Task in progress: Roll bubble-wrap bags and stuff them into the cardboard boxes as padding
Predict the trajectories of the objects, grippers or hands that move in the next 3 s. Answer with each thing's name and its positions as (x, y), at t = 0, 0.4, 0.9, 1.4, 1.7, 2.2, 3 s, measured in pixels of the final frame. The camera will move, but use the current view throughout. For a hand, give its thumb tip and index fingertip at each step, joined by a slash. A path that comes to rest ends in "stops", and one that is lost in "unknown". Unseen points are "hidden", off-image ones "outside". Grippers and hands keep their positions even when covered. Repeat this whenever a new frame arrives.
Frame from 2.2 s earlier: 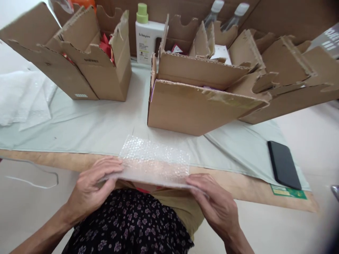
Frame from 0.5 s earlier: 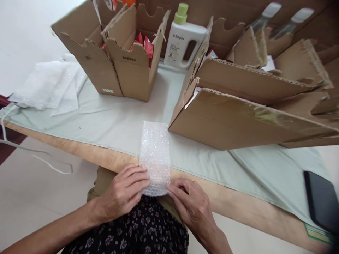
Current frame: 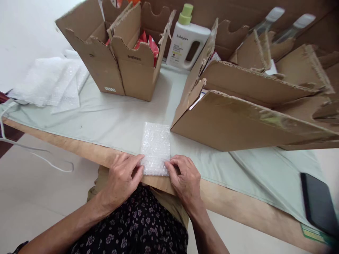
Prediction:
clear bubble-wrap bag: (156, 150) (155, 149) (155, 149) (151, 161) (158, 178) (193, 183) (200, 159)
left hand: (140, 163)/(145, 157) (143, 170)/(145, 158) (142, 155)/(143, 148) (147, 169)/(140, 149) (153, 178)/(157, 152) (173, 186)/(196, 182) (191, 161)/(191, 159)
right hand: (169, 161)/(170, 165) (166, 174)/(160, 172) (165, 171)/(160, 165) (163, 171)/(158, 166) (170, 184)/(177, 159) (208, 187)/(209, 170) (213, 171)/(212, 152)

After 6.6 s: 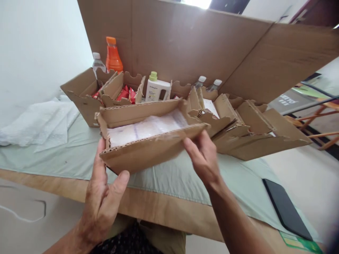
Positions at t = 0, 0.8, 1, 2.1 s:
clear bubble-wrap bag: (148, 128) (151, 112) (156, 99) (151, 94)
cardboard box of white and purple packs: (149, 138) (150, 120) (154, 109) (148, 102)
cardboard box of red snack bags: (122, 93) (122, 93) (122, 93) (132, 140)
left hand: (124, 171)/(103, 138) (163, 169)/(153, 140) (169, 146)/(158, 121) (105, 168)/(88, 150)
right hand: (184, 137)/(183, 131) (166, 138)/(162, 135) (167, 142)/(163, 138) (164, 157)/(156, 158)

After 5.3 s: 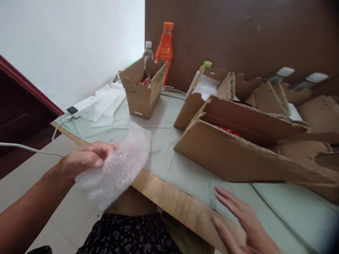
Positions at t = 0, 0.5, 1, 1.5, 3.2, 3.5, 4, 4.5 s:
clear bubble-wrap bag: (117, 167) (171, 238) (193, 189) (192, 187) (165, 172) (161, 163) (161, 160) (158, 166)
left hand: (109, 152)/(104, 162) (156, 221)/(141, 211) (168, 159)/(169, 155) (172, 201)/(183, 195) (152, 199)/(161, 202) (146, 184)/(151, 186) (144, 175)/(149, 166) (145, 185)/(152, 178)
right hand: (209, 216)/(210, 193) (222, 222)/(202, 190) (244, 228)/(256, 216) (230, 226)/(225, 213) (195, 249)/(189, 216) (172, 194)/(169, 181) (171, 194)/(169, 184) (164, 187)/(158, 184)

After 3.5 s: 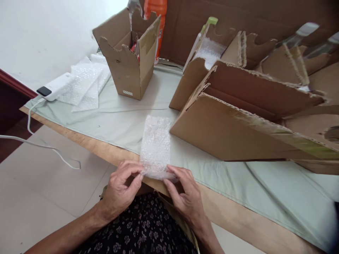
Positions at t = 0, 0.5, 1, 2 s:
clear bubble-wrap bag: (156, 148) (156, 145) (153, 151) (157, 155)
left hand: (141, 171)/(146, 173) (138, 161)/(143, 152) (140, 172)/(147, 165) (145, 154)/(146, 147)
right hand: (168, 178)/(165, 166) (167, 178)/(165, 169) (160, 172)/(153, 170) (158, 171)/(155, 163)

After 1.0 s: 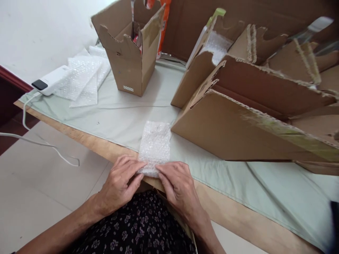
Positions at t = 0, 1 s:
left hand: (141, 171)/(148, 164) (146, 152)/(147, 145)
right hand: (162, 171)/(154, 169) (160, 170)/(156, 162)

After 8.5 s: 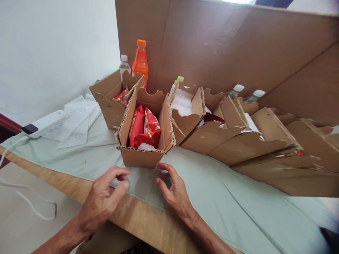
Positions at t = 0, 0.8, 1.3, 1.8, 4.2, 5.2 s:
cardboard box of red snack bags with white label: (114, 99) (114, 99) (114, 99) (104, 116) (188, 155) (188, 155)
clear bubble-wrap bag: hidden hidden hidden hidden (122, 189) (186, 237)
left hand: (125, 174)/(127, 168) (147, 155)/(148, 141) (122, 191)/(129, 180) (91, 181)/(82, 164) (108, 226)/(114, 233) outside
right hand: (159, 179)/(157, 166) (160, 179)/(159, 163) (134, 134)/(129, 117) (121, 136)/(115, 136) unknown

